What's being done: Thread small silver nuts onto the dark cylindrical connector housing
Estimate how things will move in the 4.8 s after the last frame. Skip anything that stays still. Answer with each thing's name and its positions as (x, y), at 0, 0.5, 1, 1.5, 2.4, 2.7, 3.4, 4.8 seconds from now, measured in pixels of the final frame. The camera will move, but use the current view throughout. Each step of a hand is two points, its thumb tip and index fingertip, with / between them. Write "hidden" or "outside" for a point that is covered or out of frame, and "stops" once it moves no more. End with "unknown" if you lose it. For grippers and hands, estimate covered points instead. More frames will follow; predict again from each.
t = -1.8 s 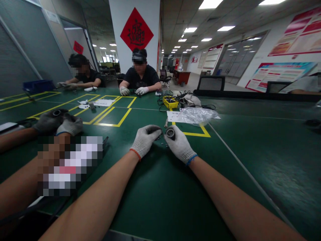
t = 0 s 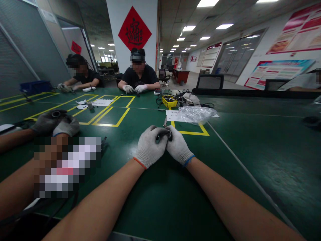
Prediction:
dark cylindrical connector housing: (168, 134) (168, 134) (166, 134) (153, 126) (147, 131) (146, 131) (146, 127) hidden
left hand: (164, 136)/(167, 134) (166, 137)/(166, 129) (168, 139)/(169, 132) (157, 130)/(155, 123) (145, 133)/(146, 128) (143, 132)/(145, 128) (156, 138)/(149, 130) (158, 134)/(163, 131)
right hand: (163, 137)/(162, 135) (163, 138)/(163, 131) (159, 139)/(165, 117) (163, 135)/(171, 117) (173, 127)/(173, 121) (173, 127)/(173, 121) unknown

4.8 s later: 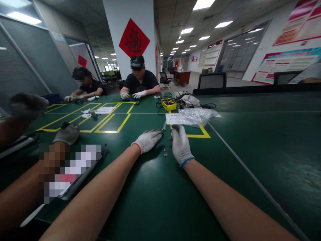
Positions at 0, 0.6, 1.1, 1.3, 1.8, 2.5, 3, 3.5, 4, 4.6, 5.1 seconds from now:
left hand: (158, 138)/(164, 135) (165, 144)/(166, 139) (162, 142)/(166, 140) (160, 142)/(165, 140) (152, 145)/(161, 142) (155, 145)/(158, 141) (155, 146)/(157, 146) (155, 146)/(157, 146) (156, 146)/(157, 147) (150, 140)/(153, 138) (151, 142)/(157, 140)
right hand: (173, 128)/(171, 127) (173, 128)/(170, 128) (172, 128)/(170, 129) (171, 129)/(168, 130) (164, 138)/(163, 139) (172, 146)/(165, 138) (167, 146)/(162, 144) (166, 146)/(164, 145) (162, 146)/(162, 146) (155, 153)/(153, 139) (157, 149)/(153, 150)

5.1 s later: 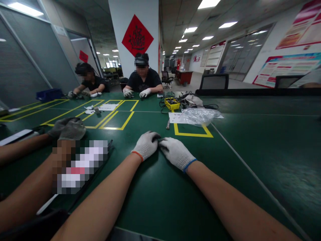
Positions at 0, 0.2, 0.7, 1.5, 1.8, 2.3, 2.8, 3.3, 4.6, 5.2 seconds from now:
left hand: (155, 139)/(160, 137) (156, 139)/(162, 138) (159, 134)/(160, 127) (170, 127)/(167, 125) (169, 145)/(167, 141) (167, 145)/(164, 143) (164, 145)/(164, 145) (165, 146)/(166, 145) (163, 146)/(167, 142) (161, 145)/(167, 142)

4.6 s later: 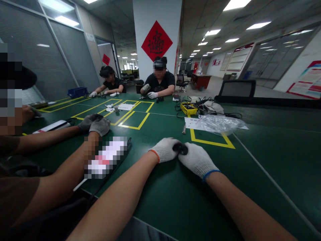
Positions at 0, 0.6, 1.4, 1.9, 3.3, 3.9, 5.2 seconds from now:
right hand: (180, 151)/(182, 154) (181, 148)/(183, 153) (188, 153)/(185, 149) (184, 153)/(182, 150) (182, 151)/(181, 150) stops

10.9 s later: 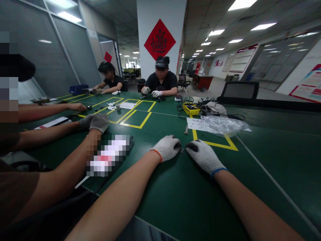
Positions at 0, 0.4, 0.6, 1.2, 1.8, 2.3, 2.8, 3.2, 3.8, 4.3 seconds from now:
left hand: (180, 148)/(180, 147) (178, 145)/(178, 142) (154, 125)/(152, 122) (148, 126)/(144, 120) (151, 127)/(147, 122) (152, 127)/(150, 124) (152, 128)/(150, 126) (153, 128)/(151, 126) (157, 131)/(155, 127) (160, 133)/(159, 132)
right hand: (187, 147)/(185, 147) (187, 146)/(186, 147) (188, 143)/(187, 144) (180, 145)/(182, 139) (175, 150)/(171, 146) (179, 149)/(173, 149) (178, 149)/(175, 145) (176, 150)/(174, 148) (176, 151)/(175, 144) (175, 150)/(174, 146)

